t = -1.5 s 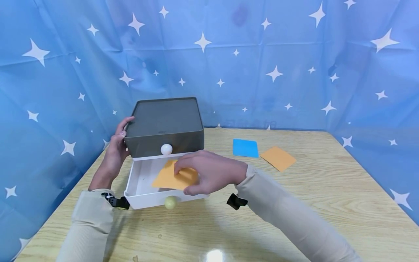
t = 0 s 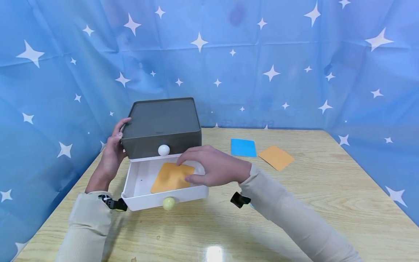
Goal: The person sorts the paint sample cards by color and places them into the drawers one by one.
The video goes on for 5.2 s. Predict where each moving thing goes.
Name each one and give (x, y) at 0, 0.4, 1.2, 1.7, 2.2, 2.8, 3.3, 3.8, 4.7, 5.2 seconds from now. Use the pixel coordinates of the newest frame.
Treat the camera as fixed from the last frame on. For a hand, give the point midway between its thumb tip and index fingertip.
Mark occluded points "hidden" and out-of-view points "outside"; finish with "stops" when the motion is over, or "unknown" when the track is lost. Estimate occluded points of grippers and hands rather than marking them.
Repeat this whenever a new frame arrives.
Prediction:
orange paint sample card: (276, 158) (273, 157) (271, 156) (271, 157) (272, 154) (254, 153) (239, 162) (216, 171) (179, 177) (175, 174)
right hand: (187, 173) (224, 151) (274, 155) (275, 158) (274, 155) (256, 158) (241, 167) (218, 180) (183, 184) (177, 182)

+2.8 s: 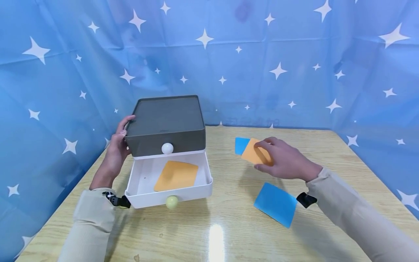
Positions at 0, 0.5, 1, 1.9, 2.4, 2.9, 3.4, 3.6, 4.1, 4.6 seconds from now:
orange paint sample card: (259, 153) (244, 162) (220, 171) (183, 177) (179, 173) (183, 169) stops
right hand: (261, 158) (245, 168) (222, 180) (186, 184) (181, 181) (181, 178) (179, 180) (177, 185) (174, 214) (179, 203)

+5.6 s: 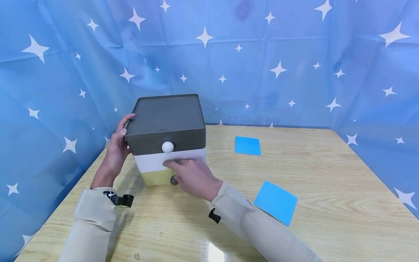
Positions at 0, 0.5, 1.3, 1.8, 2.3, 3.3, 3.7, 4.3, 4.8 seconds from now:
blue paint sample card: (276, 203) (276, 203) (276, 203) (276, 203) (276, 203) (275, 202) (274, 203) (270, 199) (267, 195)
green drawer with gray knob: (164, 178) (169, 177) (171, 186) (172, 191) stops
right hand: (175, 172) (176, 182) (184, 200) (186, 208) (184, 211) (276, 205) (276, 208) (273, 205) (270, 203)

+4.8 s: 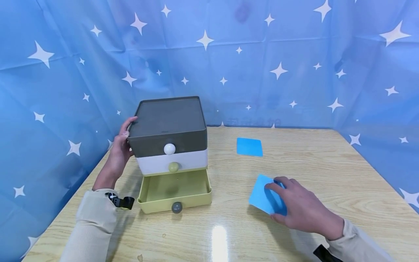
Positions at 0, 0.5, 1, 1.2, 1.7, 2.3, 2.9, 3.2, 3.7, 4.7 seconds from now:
blue paint sample card: (269, 196) (264, 193) (256, 188) (253, 187) (243, 185) (230, 186) (214, 187) (204, 188) (193, 188) (180, 188)
right hand: (272, 204) (267, 199) (258, 193) (256, 192) (247, 192) (236, 194) (221, 195) (210, 196) (199, 197) (186, 196)

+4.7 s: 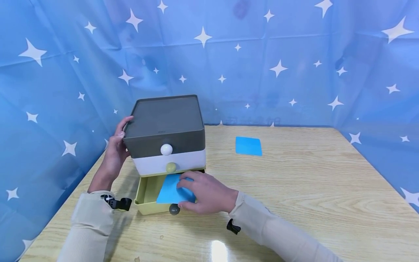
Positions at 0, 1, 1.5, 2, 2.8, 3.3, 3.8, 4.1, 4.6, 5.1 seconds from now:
right hand: (184, 198) (195, 192) (224, 165) (236, 148) (245, 147) (245, 151) (246, 151) (246, 149) (243, 151) (242, 153)

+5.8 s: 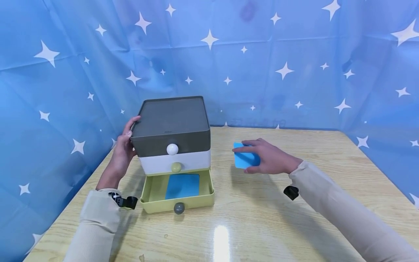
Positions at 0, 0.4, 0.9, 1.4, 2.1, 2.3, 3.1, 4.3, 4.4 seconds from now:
blue paint sample card: (248, 156) (243, 164) (235, 175) (220, 184) (204, 189) (198, 190) (184, 189) (182, 183) (182, 183)
right hand: (245, 162) (240, 171) (235, 181) (222, 191) (205, 196) (199, 198) (184, 196) (179, 202) (177, 209)

